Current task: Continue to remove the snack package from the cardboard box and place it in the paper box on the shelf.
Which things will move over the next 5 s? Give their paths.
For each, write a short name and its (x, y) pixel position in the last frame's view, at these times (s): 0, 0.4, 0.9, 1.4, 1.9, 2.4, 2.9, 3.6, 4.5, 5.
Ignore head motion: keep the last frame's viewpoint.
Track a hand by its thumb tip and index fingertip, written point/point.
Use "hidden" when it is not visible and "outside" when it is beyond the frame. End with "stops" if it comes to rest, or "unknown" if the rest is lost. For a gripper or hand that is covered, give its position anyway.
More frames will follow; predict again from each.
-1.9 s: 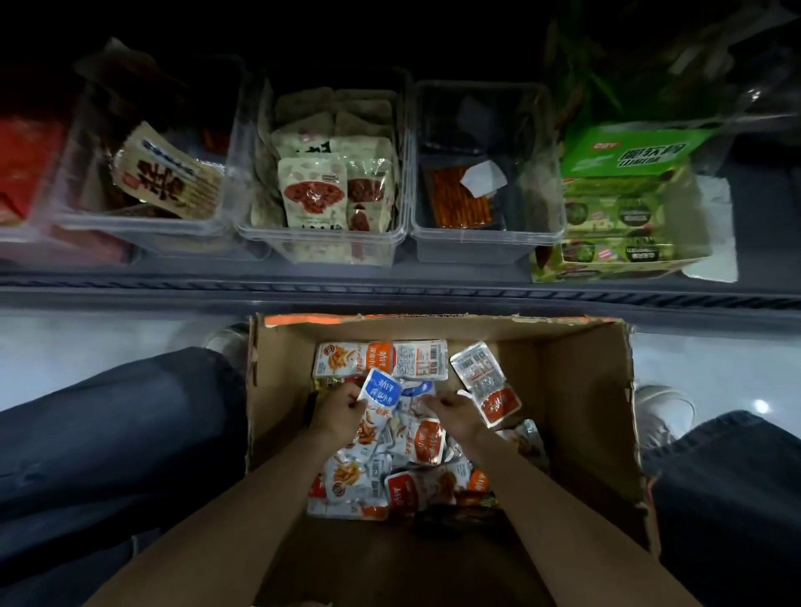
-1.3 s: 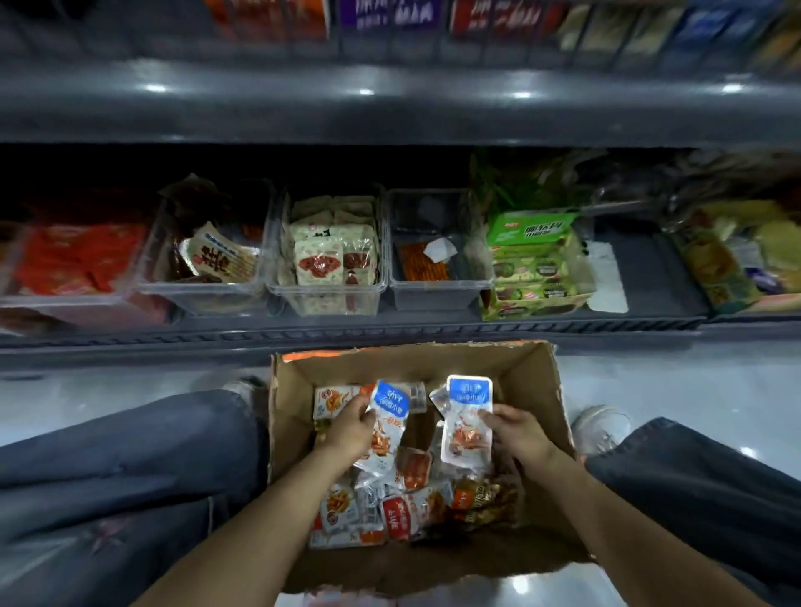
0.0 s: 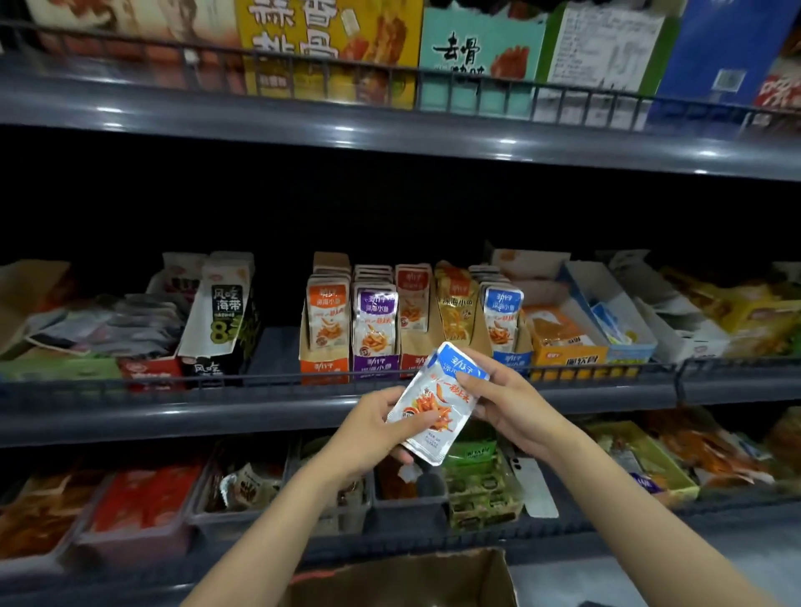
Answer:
blue and white snack packets: (438, 403) (462, 355) (518, 319) (516, 299) (503, 322) stops
left hand: (439, 410)/(438, 403) (439, 344)/(452, 359) (494, 314)/(501, 319) (513, 327)/(503, 294) (506, 340)/(494, 298) (505, 338)/(489, 294) (503, 340)/(479, 293) (424, 534)/(405, 468) outside outside
right hand: (454, 376)/(445, 349) (481, 340)/(475, 317) (528, 320)/(530, 285) (511, 297)/(521, 273) (504, 317)/(492, 280) (505, 331)/(494, 281) (517, 329)/(508, 275) (472, 521)/(465, 461) outside outside

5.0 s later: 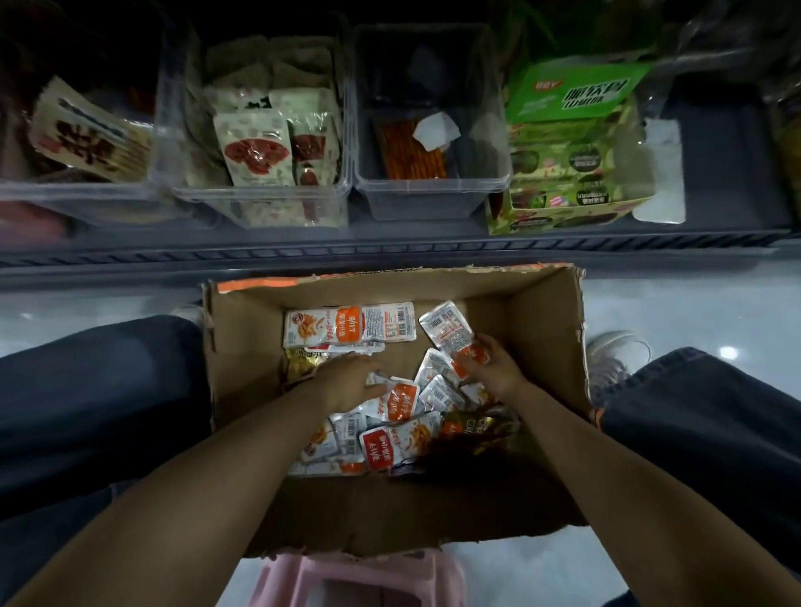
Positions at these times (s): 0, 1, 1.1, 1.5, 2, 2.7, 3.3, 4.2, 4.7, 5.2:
orange and white snack packets: (453, 338) (396, 361) (392, 351) (395, 350) (425, 361) (390, 250) (232, 53) hidden hidden hidden
left hand: (391, 386)/(384, 371) (392, 346)/(387, 355) (382, 330)/(377, 342) (356, 317)/(357, 321) (427, 363)/(412, 322) (250, 153)/(256, 54) unknown
right hand: (451, 358)/(470, 339) (425, 345)/(426, 346) (423, 348)/(423, 350) (452, 335)/(452, 348) (458, 335)/(464, 338) (653, 152)/(593, 128) unknown

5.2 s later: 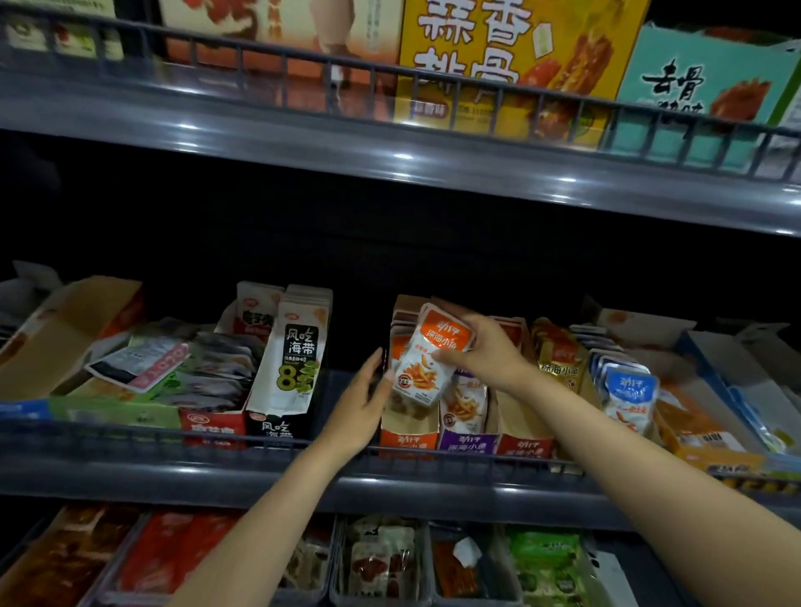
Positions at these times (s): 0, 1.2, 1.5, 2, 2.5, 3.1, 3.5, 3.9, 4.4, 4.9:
orange and white snack packets: (429, 354) (409, 378) stops
left hand: (395, 371)/(383, 342) (394, 385)/(392, 347) (394, 385)/(391, 348) (426, 442)/(401, 383) outside outside outside outside outside outside
right hand: (433, 354)/(435, 327) (395, 375)/(402, 320) (401, 376)/(409, 322) (467, 426)/(472, 357) outside outside outside outside outside outside

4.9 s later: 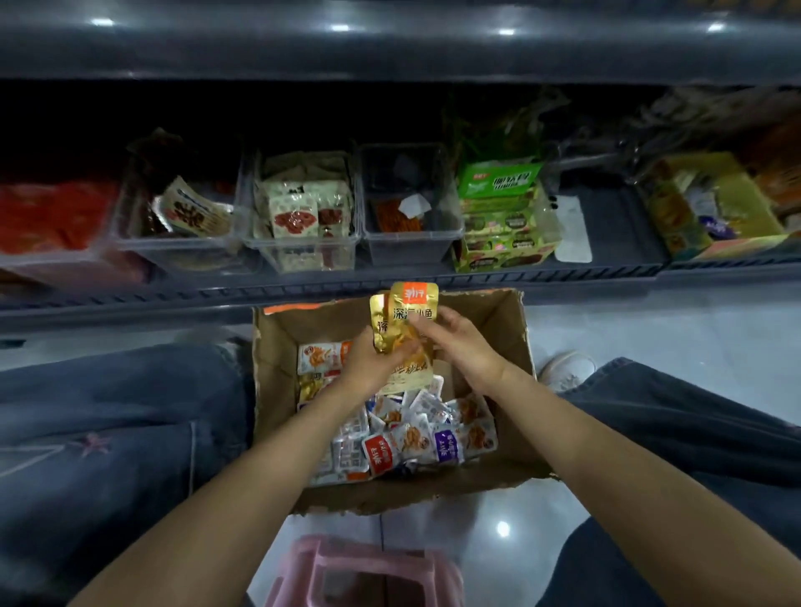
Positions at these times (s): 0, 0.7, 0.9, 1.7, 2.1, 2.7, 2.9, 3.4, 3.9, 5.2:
gold snack packets: (405, 335) (418, 252) (436, 202) outside outside outside outside outside outside outside
left hand: (420, 341)/(407, 332) (365, 187)/(391, 189) (396, 142)/(419, 137) outside unknown
right hand: (410, 319)/(409, 316) (445, 221)/(433, 207) (469, 138)/(465, 120) unknown

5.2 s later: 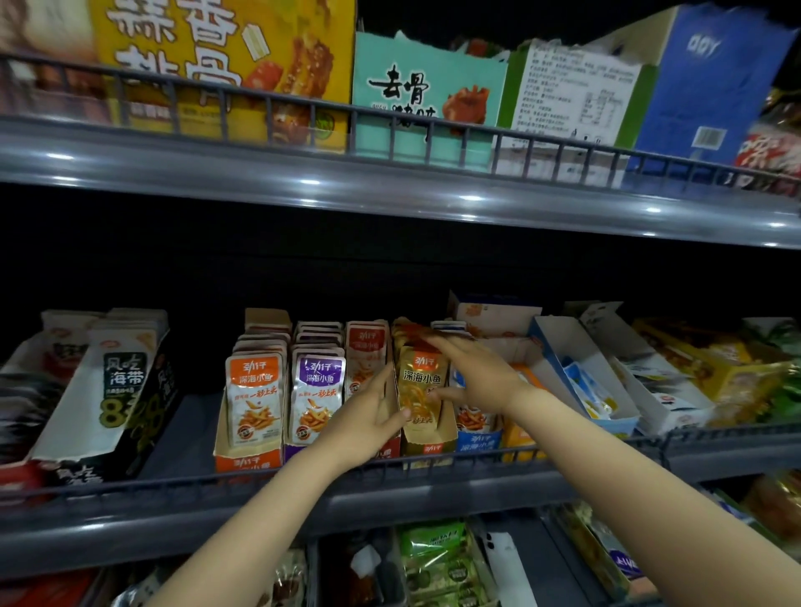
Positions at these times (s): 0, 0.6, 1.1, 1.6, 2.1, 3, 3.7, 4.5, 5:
purple and white snack packet: hidden hidden outside outside outside outside outside (385, 566) (343, 489)
red and white snack packets: hidden hidden outside outside outside outside outside (315, 598) (257, 505)
left hand: (417, 408)/(395, 354) outside/(350, 555) outside outside outside outside outside (331, 550)/(350, 554) (298, 507)/(306, 475)
right hand: (428, 391)/(423, 329) outside/(424, 538) outside outside outside outside outside (398, 522)/(413, 515) (356, 452)/(361, 428)

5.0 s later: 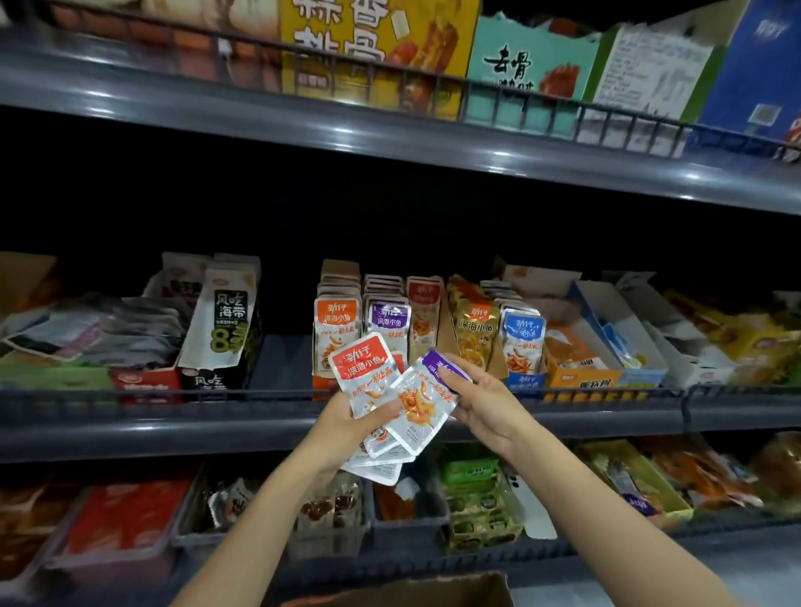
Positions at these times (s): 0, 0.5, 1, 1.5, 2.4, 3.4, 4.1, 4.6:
purple and white snack packet: (423, 402) (415, 309) (386, 340) (393, 325) stops
red and white snack packets: (370, 400) (326, 358) (326, 347) (356, 348) (463, 349) (458, 319) (446, 273) (442, 279)
left hand: (402, 404)/(396, 388) (338, 344)/(344, 344) (340, 337)/(343, 335) (371, 342)/(371, 328) (475, 343)/(455, 309) (451, 325)/(454, 320) (430, 352)/(403, 288) (426, 353)/(401, 287)
right hand: (437, 372)/(436, 357) (423, 302)/(433, 278) (386, 331)/(386, 299) (365, 313)/(380, 279) (469, 334)/(463, 320) (467, 319)/(461, 285) (451, 268)/(448, 237) (452, 276)/(441, 240)

